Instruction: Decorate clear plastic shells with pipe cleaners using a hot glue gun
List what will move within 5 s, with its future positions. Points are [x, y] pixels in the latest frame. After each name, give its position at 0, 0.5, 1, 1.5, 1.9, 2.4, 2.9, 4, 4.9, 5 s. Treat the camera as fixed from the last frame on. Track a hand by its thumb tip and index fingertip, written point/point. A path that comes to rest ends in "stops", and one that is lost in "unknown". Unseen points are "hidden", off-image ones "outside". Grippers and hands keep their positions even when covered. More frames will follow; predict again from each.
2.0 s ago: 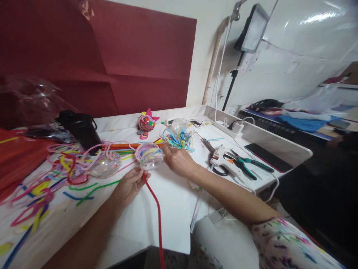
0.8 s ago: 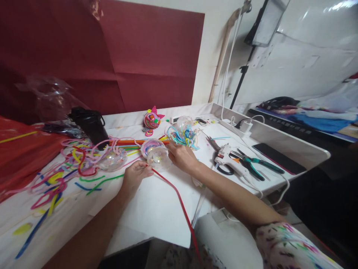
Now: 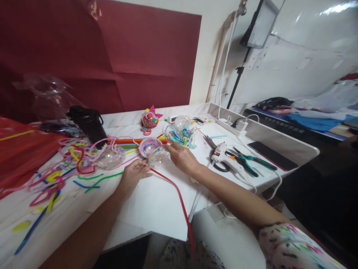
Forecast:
right hand: [173, 154]/[163, 146] [173, 153]/[164, 147] [171, 152]/[166, 149] [174, 161]/[164, 153] [164, 159]/[162, 149] [164, 151]/[160, 145] [166, 148]/[165, 145] [166, 141]/[163, 144] [153, 144]/[157, 148] [153, 145]/[157, 148]

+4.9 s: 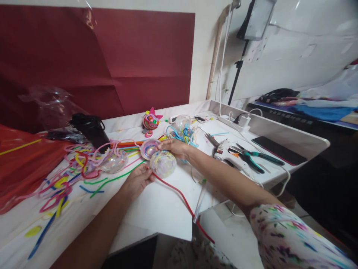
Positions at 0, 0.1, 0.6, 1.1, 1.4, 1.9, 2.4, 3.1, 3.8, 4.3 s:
red pipe cleaner: [182, 195] [182, 195] [176, 190] [180, 188] [182, 183] [184, 174] [184, 171] [182, 167] [185, 157] [182, 155]
paint-speckled clear plastic shell: [163, 164] [163, 164] [156, 160] [156, 159] [155, 159] [154, 158] [153, 159] [150, 157] [154, 166] [158, 168]
left hand: [154, 170]/[149, 170] [155, 170]/[150, 168] [150, 167]/[147, 164] [148, 167]/[142, 167] [145, 169]/[141, 166] [146, 168]/[138, 167] [145, 167]/[133, 169] [142, 165]/[131, 167] [146, 164]/[140, 169] [148, 165]/[144, 172]
right hand: [154, 146]/[158, 150] [153, 147]/[158, 150] [163, 146]/[167, 150] [167, 183]/[160, 184] [166, 179]/[166, 182] [163, 173]/[166, 173] [162, 170]/[168, 170] [162, 167]/[167, 164] [170, 157]/[175, 158] [170, 153]/[177, 155]

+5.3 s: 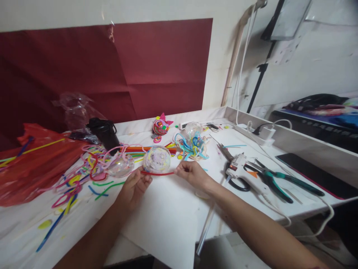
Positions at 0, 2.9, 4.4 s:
red pipe cleaner: [182, 173] [177, 193] [175, 193]
pink decorated ball with ears: [161, 126] hidden [155, 131]
left hand: [142, 169]/[142, 170] [148, 170]/[150, 174] [147, 171]/[148, 174]

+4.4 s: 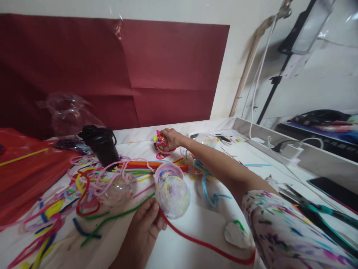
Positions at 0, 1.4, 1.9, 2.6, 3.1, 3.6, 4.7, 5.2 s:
red pipe cleaner: [204, 244] [203, 249] [204, 247] [203, 246] [212, 252] [213, 193] [173, 145] [174, 144]
left hand: [160, 204]/[160, 206] [162, 205]/[162, 208] [163, 207]/[161, 206] [163, 206]/[161, 204] [165, 206]/[160, 207] [171, 211]/[166, 211] [157, 148]/[158, 147] unknown
right hand: [164, 152]/[159, 136] [169, 155]/[163, 136] [164, 132]/[166, 132] [171, 127]/[173, 133] [194, 251]/[192, 230] [195, 193]/[199, 193] [177, 145]/[175, 147] [182, 143]/[178, 146]

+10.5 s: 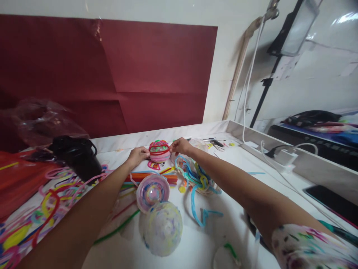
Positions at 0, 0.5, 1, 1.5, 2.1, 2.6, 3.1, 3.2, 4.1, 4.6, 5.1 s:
red pipe cleaner: [165, 152] [165, 152] [165, 152] [165, 152] [166, 152] [166, 152] [166, 152] [166, 152] [162, 143] [182, 193] [194, 262]
right hand: [167, 148]/[169, 149] [170, 150]/[170, 151] [169, 149]/[171, 152] [171, 149]/[170, 151] [167, 150]/[168, 149] [167, 151]/[169, 150] [168, 152]/[169, 149] [168, 152]/[169, 149] [177, 145]/[176, 145] [221, 199]/[213, 197] [232, 268]/[224, 267]

